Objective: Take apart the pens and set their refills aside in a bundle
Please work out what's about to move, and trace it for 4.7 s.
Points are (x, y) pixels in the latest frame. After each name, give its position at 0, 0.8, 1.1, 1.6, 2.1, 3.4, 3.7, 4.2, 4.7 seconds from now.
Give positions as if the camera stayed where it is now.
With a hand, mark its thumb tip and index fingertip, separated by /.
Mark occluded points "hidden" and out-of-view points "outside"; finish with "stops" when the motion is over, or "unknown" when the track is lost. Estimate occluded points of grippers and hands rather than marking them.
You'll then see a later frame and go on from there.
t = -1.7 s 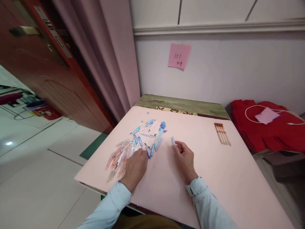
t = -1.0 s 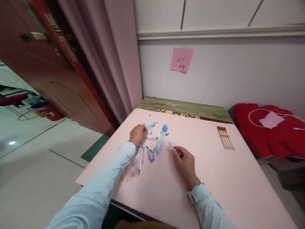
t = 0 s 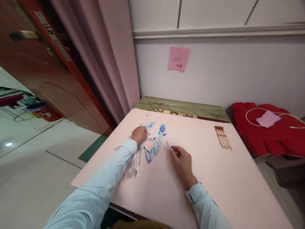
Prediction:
pale lavender pen barrel: (169, 146) (169, 146) (168, 146) (167, 151) (168, 149) (184, 134) stops
blue pen upper section: (147, 156) (147, 156) (147, 156) (148, 159) (151, 159) (178, 150) (177, 151) stops
left hand: (146, 133)/(147, 134) (163, 161)/(164, 162) (145, 150)/(147, 150) (145, 158)/(151, 159) (151, 159)/(154, 160) (176, 149)/(178, 150) (181, 152)/(183, 153) unknown
right hand: (172, 151)/(171, 148) (172, 152)/(172, 149) (171, 152)/(171, 150) (172, 152)/(172, 149) (173, 152)/(172, 150) (185, 153)/(186, 150) (167, 138)/(168, 138) (144, 143)/(141, 143) (144, 147)/(140, 145)

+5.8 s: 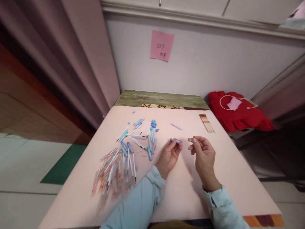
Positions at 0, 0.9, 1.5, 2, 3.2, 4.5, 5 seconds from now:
left hand: (177, 141)/(176, 140) (178, 141)/(178, 140) (179, 142)/(179, 141) (177, 141)/(176, 141) (163, 145)/(172, 146) (177, 140)/(177, 139) (176, 140)/(176, 139)
right hand: (195, 139)/(194, 139) (188, 146)/(188, 145) (185, 147)/(186, 145) (189, 147)/(188, 146) (142, 129)/(141, 128) (184, 142)/(184, 144) (182, 143)/(181, 145)

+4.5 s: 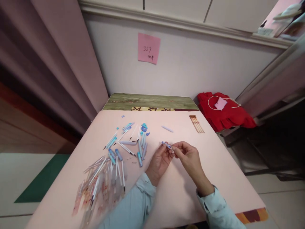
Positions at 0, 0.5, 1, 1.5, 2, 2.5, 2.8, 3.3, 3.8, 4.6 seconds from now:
blue pen upper section: (167, 144) (166, 144) (165, 144) (163, 143) (166, 145) (165, 156) (163, 156) (165, 155) (167, 156) (168, 154)
left hand: (167, 144)/(167, 144) (166, 144)/(166, 143) (166, 145)/(167, 144) (163, 142)/(163, 142) (165, 144)/(166, 144) (162, 156)/(168, 154) (159, 157)/(166, 155) (162, 156)/(168, 155) (164, 156)/(170, 155) (165, 155)/(171, 154)
right hand: (173, 147)/(173, 149) (171, 148)/(171, 149) (168, 146)/(170, 148) (173, 132)/(174, 130) (172, 132)/(172, 133) (145, 133)/(144, 135) (137, 140)/(139, 140) (135, 140)/(136, 140) stops

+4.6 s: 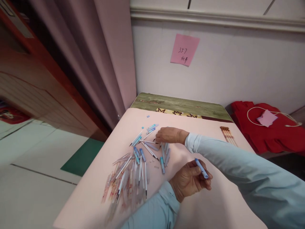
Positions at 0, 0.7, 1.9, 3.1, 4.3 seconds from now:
pale lavender pen barrel: hidden (194, 138) (194, 138) (194, 138) (239, 181)
blue pen upper section: (202, 169) (192, 154) (192, 152) (190, 152) (187, 148)
white pen refill: hidden (218, 151) (216, 168) (203, 165) (199, 157)
left hand: (199, 169)/(204, 169) (192, 153)/(193, 153) (190, 153)/(193, 152) (191, 154)/(194, 153) (188, 151)/(192, 150)
right hand: (159, 141)/(159, 142) (217, 151)/(216, 149) (218, 174)/(219, 170) (208, 168)/(207, 165) (250, 190)/(246, 185)

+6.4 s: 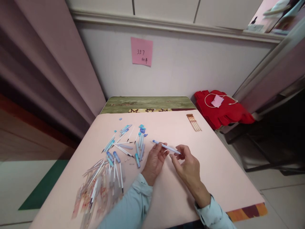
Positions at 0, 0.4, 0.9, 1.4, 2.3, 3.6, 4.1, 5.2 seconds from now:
pale lavender pen barrel: (173, 150) (171, 151) (167, 151) (167, 152) (168, 156) (159, 182) (161, 167) (163, 161)
blue pen upper section: (158, 143) (159, 142) (159, 141) (161, 140) (162, 143) (160, 160) (164, 147) (164, 141)
purple-blue pen topper: hidden hidden hidden hidden hidden (145, 136) (156, 133) (165, 129)
left hand: (161, 144)/(161, 144) (161, 144)/(162, 144) (163, 146)/(164, 146) (165, 147)/(166, 147) (166, 148)/(168, 150) (156, 173)/(164, 172) (163, 154)/(167, 154) (163, 148)/(166, 149)
right hand: (173, 154)/(176, 150) (172, 155)/(174, 152) (172, 156)/(171, 158) (168, 157)/(170, 163) (169, 158)/(167, 164) (146, 139)/(143, 136) (157, 133)/(157, 133) (165, 129)/(163, 128)

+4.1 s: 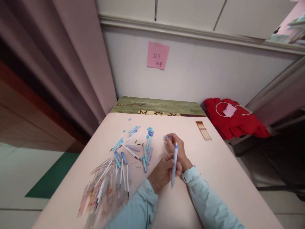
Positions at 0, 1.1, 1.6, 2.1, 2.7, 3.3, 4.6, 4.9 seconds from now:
pale lavender pen barrel: (173, 174) (174, 169) (172, 166) (175, 168) (177, 161) (177, 158) (200, 128) (201, 129)
blue pen upper section: (176, 153) (176, 147) (178, 147) (178, 148) (170, 144) (175, 145) (198, 123) (199, 124)
purple-blue pen topper: (166, 137) (178, 134) (180, 138) (180, 138) (167, 136) (173, 136) (197, 120) (198, 121)
left hand: (175, 161)/(179, 161) (175, 154)/(177, 155) (174, 154)/(175, 155) (178, 156)/(178, 157) (172, 150)/(173, 149) (176, 153)/(177, 151) (178, 154)/(179, 150) (178, 153)/(180, 149)
right hand: (167, 138)/(166, 137) (179, 134)/(176, 134) (181, 135)/(178, 137) (180, 136)/(177, 139) (181, 160)/(181, 160) (178, 166)/(179, 168) (204, 133)/(203, 133) (206, 134)/(205, 133)

